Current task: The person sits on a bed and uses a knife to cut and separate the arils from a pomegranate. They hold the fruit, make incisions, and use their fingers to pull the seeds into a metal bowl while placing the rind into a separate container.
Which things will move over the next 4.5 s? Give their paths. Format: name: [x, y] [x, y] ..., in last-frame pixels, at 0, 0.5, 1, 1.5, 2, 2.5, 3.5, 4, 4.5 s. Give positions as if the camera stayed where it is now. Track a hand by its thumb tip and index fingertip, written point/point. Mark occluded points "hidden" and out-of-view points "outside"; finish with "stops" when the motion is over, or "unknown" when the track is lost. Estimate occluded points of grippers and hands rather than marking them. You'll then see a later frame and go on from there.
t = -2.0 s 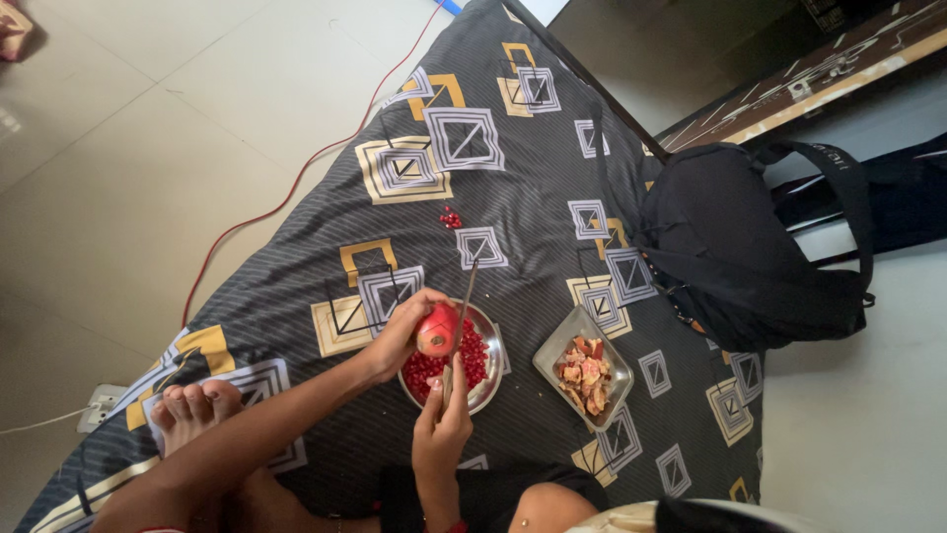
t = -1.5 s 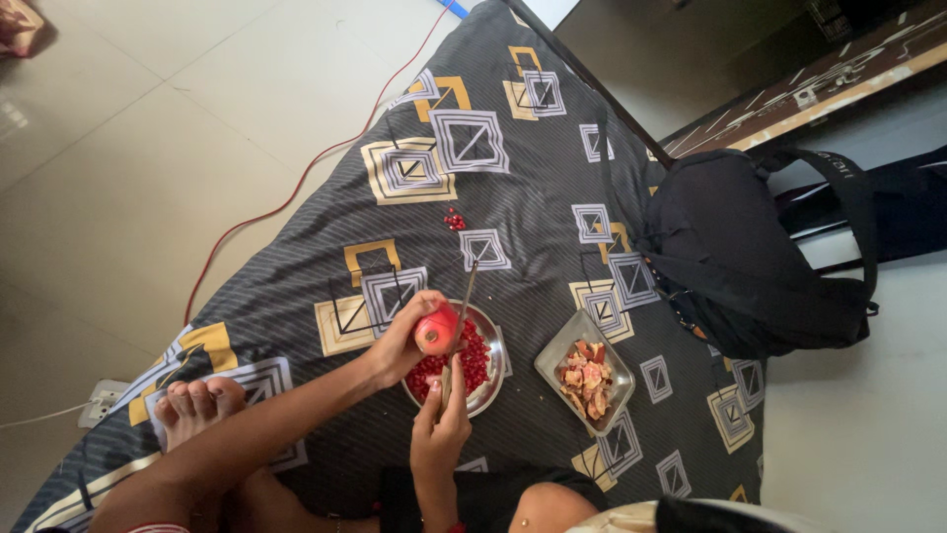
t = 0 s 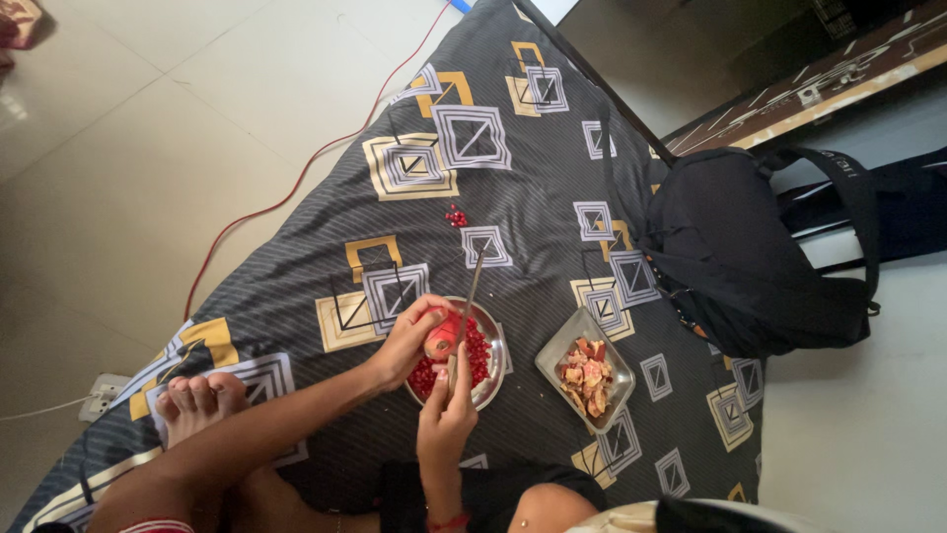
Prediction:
red pomegranate: [442, 336] [440, 334] [438, 324] [436, 324] [437, 324] [428, 317] [425, 300] [434, 312] [448, 315]
knife with pale handle: [465, 321] [463, 318] [456, 310] [454, 309] [454, 311] [443, 331] [453, 408] [461, 323] [488, 295]
left hand: [440, 311]/[452, 311] [441, 313]/[451, 313] [433, 299]/[444, 301] [433, 299]/[443, 298] [432, 297]/[443, 301] [420, 291]/[435, 292] [411, 271]/[438, 280] [418, 281]/[448, 296] [427, 297]/[456, 296]
right hand: [445, 372]/[463, 345] [445, 372]/[462, 342] [444, 369]/[459, 335] [444, 368]/[455, 335] [442, 365]/[454, 334] [436, 382]/[447, 349] [441, 463]/[458, 431] [447, 378]/[466, 346] [471, 349]/[485, 321]

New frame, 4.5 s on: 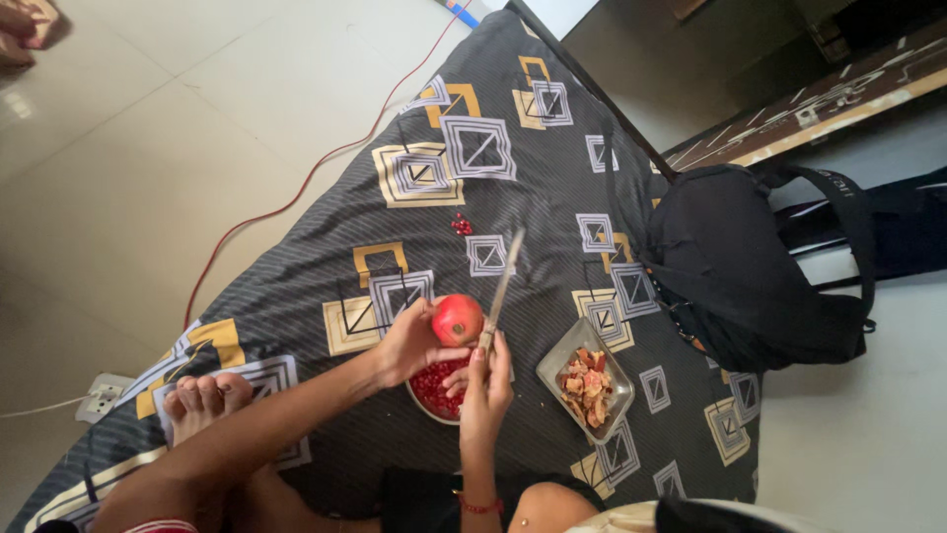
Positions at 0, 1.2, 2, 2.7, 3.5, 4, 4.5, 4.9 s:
red pomegranate: [457, 320] [448, 328] [449, 331] [448, 332] [443, 329] [441, 326] [440, 317] [431, 297]
knife with pale handle: [497, 301] [467, 319] [472, 307] [469, 309] [462, 316] [458, 336] [451, 373] [449, 421]
left hand: [438, 301]/[466, 302] [444, 303]/[464, 306] [446, 313]/[462, 310] [442, 313]/[460, 308] [438, 309]/[454, 309] [436, 303]/[452, 303] [431, 291]/[451, 300] [419, 267]/[445, 291]
right hand: [480, 353]/[494, 327] [452, 380]/[470, 344] [461, 364]/[476, 322] [457, 377]/[471, 335] [452, 374]/[465, 336] [447, 399]/[461, 358] [442, 431]/[456, 388] [447, 487]/[457, 452]

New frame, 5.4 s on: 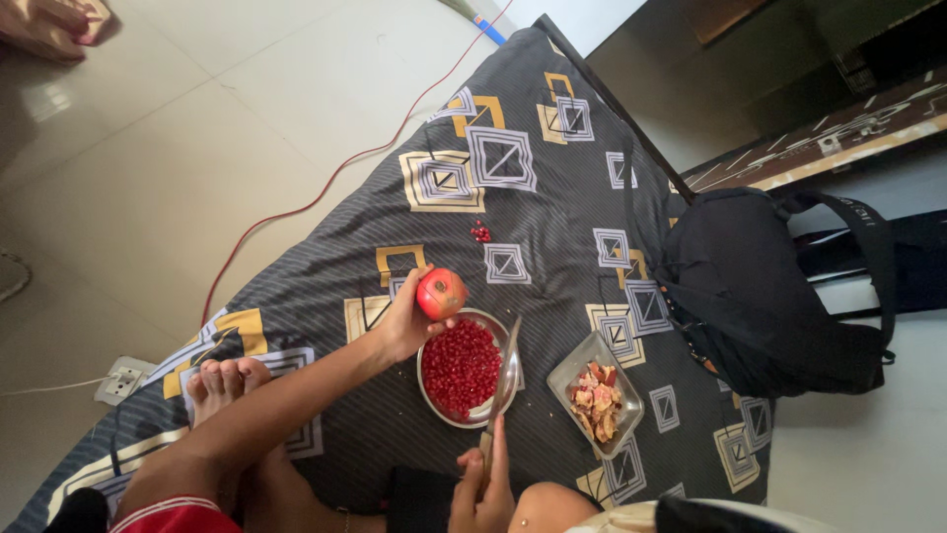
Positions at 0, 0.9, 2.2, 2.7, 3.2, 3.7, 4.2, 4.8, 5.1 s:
red pomegranate: [441, 293] [442, 308] [451, 329] [450, 328] [452, 342] [449, 339] [446, 338] [445, 329] [445, 329]
knife with pale handle: [500, 392] [477, 372] [469, 334] [469, 335] [477, 324] [469, 330] [462, 343] [457, 358] [454, 361]
left hand: [426, 267]/[455, 288] [430, 283]/[460, 283] [449, 296]/[469, 312] [445, 296]/[465, 307] [450, 310]/[474, 322] [445, 307]/[469, 319] [445, 306]/[461, 317] [444, 301]/[458, 309] [446, 298]/[466, 315]
right hand: [477, 458]/[503, 422] [457, 432]/[484, 397] [454, 393]/[472, 359] [451, 394]/[469, 359] [458, 380]/[477, 345] [455, 381]/[471, 348] [449, 398]/[466, 363] [440, 416]/[459, 380] [435, 421]/[457, 385]

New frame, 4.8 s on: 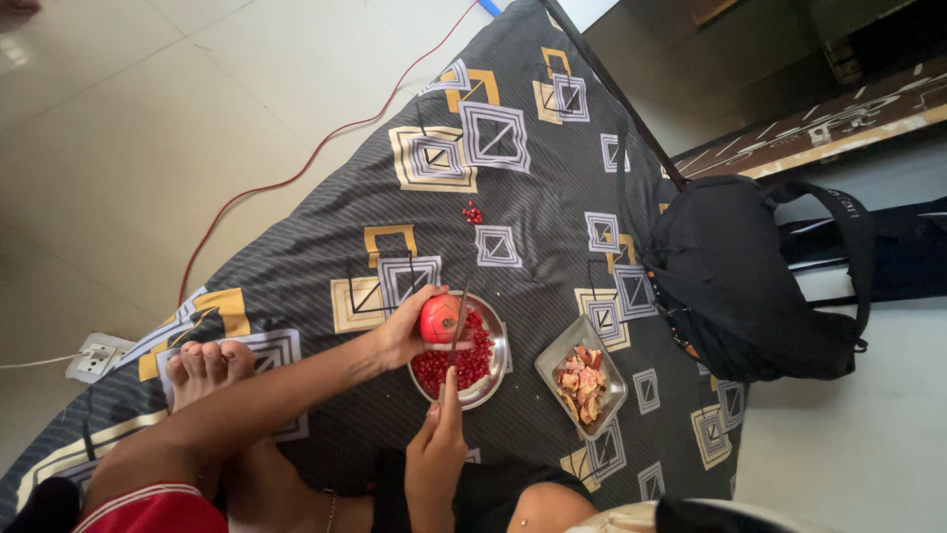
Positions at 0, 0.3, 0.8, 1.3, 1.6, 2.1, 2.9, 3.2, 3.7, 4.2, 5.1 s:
red pomegranate: [442, 318] [442, 318] [431, 278] [438, 296] [444, 301] [445, 308] [446, 312] [446, 315] [440, 317] [437, 316] [407, 273]
knife with pale handle: [454, 348] [452, 351] [449, 388] [535, 289] [524, 285] stops
left hand: [442, 289]/[456, 298] [444, 287]/[464, 304] [420, 248]/[444, 263] [432, 266]/[445, 274] [435, 271]/[452, 279] [441, 278]/[456, 287] [445, 283]/[459, 292] [448, 282]/[465, 294] [449, 283]/[463, 299] [447, 285]/[455, 295] [417, 242]/[424, 256]
right hand: [436, 406]/[456, 370] [431, 410]/[454, 374] [442, 448]/[453, 411] [528, 301]/[554, 283] [433, 319]/[464, 278] [443, 313]/[459, 283] [450, 319]/[467, 288] [451, 320]/[441, 304] [438, 330]/[445, 319] [428, 334]/[445, 320] [424, 286]/[413, 268]

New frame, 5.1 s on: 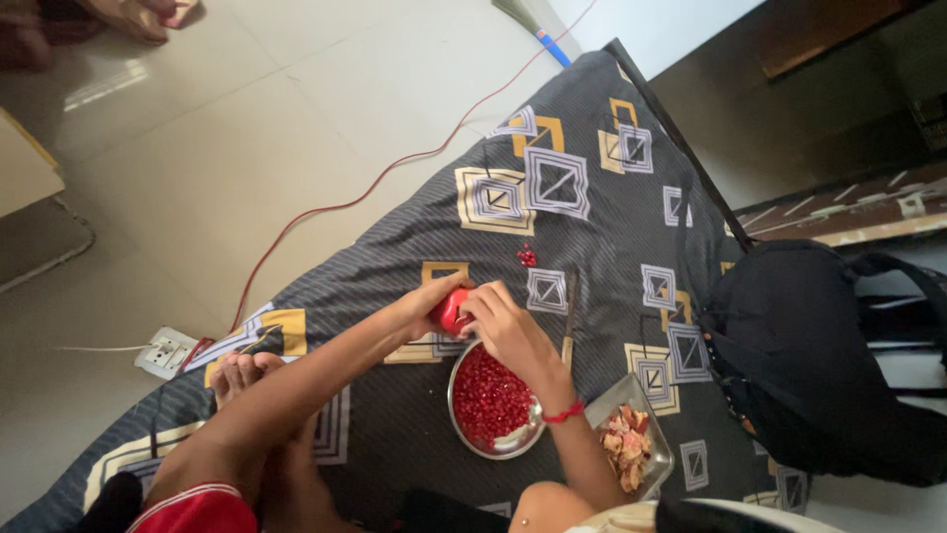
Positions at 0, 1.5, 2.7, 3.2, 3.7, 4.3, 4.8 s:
left hand: [466, 280]/[471, 294] [466, 278]/[476, 294] [474, 283]/[483, 300] [473, 285]/[483, 298] [475, 286]/[482, 302] [472, 291]/[478, 306] [471, 298]/[483, 317]
right hand: [473, 328]/[465, 309] [473, 330]/[478, 325] [479, 338]/[474, 334] [478, 340]/[474, 335] [482, 342]/[475, 335] [471, 321]/[465, 303] [481, 324]/[469, 313]

